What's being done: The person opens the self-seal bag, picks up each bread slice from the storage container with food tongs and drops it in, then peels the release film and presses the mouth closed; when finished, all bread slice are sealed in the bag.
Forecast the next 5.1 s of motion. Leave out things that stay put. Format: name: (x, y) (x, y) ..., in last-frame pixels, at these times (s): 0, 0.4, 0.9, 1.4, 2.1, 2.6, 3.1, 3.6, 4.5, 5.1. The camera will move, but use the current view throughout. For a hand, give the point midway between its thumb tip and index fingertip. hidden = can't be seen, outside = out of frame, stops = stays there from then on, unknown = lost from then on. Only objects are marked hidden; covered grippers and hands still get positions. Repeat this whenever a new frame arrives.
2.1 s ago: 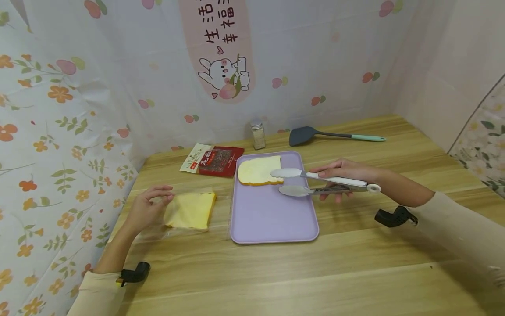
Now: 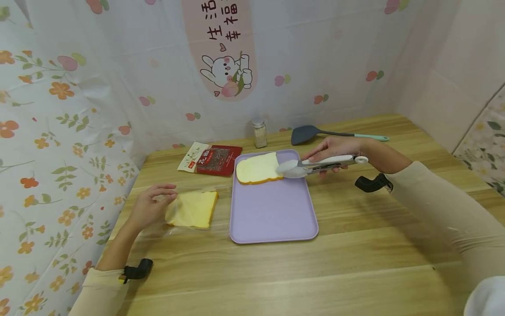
white and steel food tongs: (320, 165) (318, 165) (324, 167) (323, 170) (319, 169) (318, 173) (321, 185) (325, 189) (330, 212) (310, 209)
white bread slice with orange crust: (258, 169) (257, 171) (254, 170) (255, 172) (255, 173) (252, 172) (253, 172) (254, 170) (244, 194) (229, 196)
right hand: (309, 160) (309, 158) (319, 159) (315, 164) (309, 164) (307, 168) (310, 183) (317, 187) (322, 211) (303, 210)

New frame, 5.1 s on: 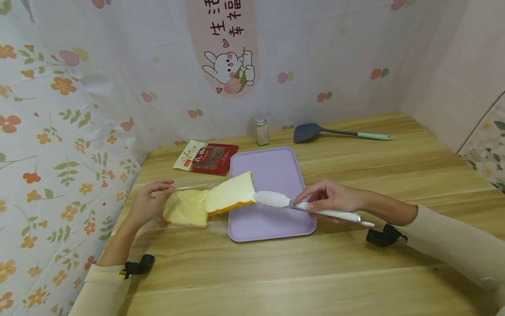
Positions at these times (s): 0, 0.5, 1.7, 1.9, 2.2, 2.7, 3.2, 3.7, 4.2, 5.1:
white and steel food tongs: (312, 208) (314, 209) (305, 205) (303, 201) (297, 195) (292, 197) (292, 200) (289, 203) (292, 210) (294, 212)
white bread slice with orange crust: (231, 194) (234, 192) (229, 198) (229, 198) (229, 198) (225, 197) (226, 188) (223, 186) (225, 193) (225, 193)
right hand: (305, 209) (307, 210) (297, 205) (294, 199) (289, 191) (285, 195) (286, 197) (284, 202) (287, 209) (288, 211)

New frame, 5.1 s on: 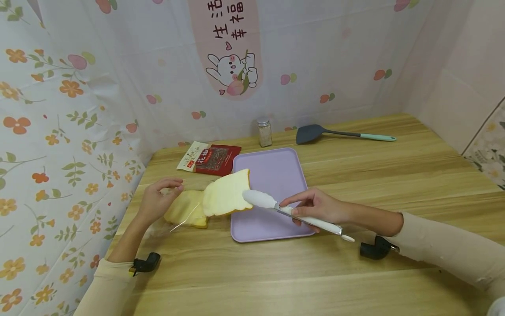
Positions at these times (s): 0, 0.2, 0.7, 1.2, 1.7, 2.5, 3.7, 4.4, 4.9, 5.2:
white and steel food tongs: (295, 213) (294, 218) (285, 220) (276, 223) (272, 227) (269, 226) (261, 224) (261, 224) (255, 226) (251, 223)
white bread slice with orange crust: (227, 194) (226, 199) (220, 199) (211, 202) (214, 199) (211, 199) (206, 197) (198, 207) (194, 207) (192, 207)
right hand: (289, 212) (286, 215) (278, 216) (269, 218) (264, 221) (261, 219) (253, 217) (253, 220) (248, 221) (244, 219)

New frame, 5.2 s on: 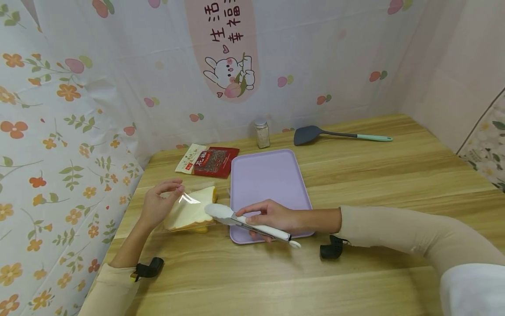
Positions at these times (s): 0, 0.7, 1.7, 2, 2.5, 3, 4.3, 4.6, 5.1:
white and steel food tongs: (250, 224) (246, 219) (253, 223) (266, 220) (290, 206) (318, 193) (356, 170) stops
right hand: (243, 220) (239, 216) (246, 219) (261, 216) (288, 204) (317, 191) (352, 170) stops

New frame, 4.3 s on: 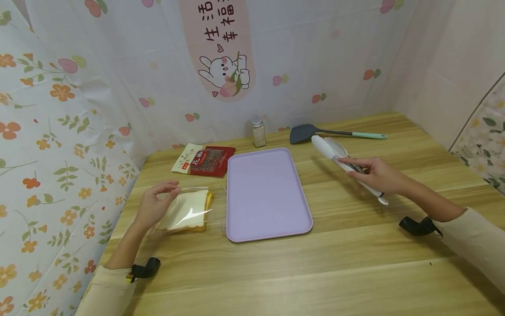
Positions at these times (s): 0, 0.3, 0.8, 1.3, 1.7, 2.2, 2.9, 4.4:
left hand: (181, 190) (181, 189) (181, 190) (182, 190) (182, 191) (183, 192) (187, 186) (207, 185)
right hand: (347, 168) (347, 168) (349, 165) (354, 172) (353, 167) (335, 167) (289, 187) (220, 248)

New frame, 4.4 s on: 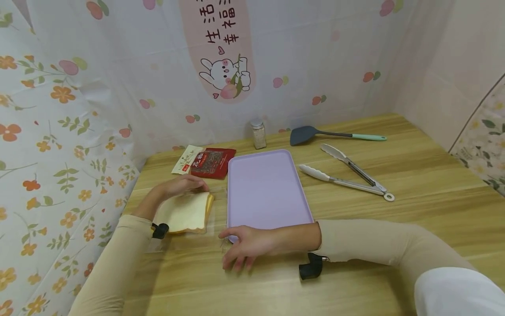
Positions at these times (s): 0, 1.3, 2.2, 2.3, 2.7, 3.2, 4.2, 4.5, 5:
left hand: (207, 187) (206, 185) (213, 186) (216, 185) stops
right hand: (221, 250) (210, 257) (222, 247) (229, 232) (234, 197) (229, 184) stops

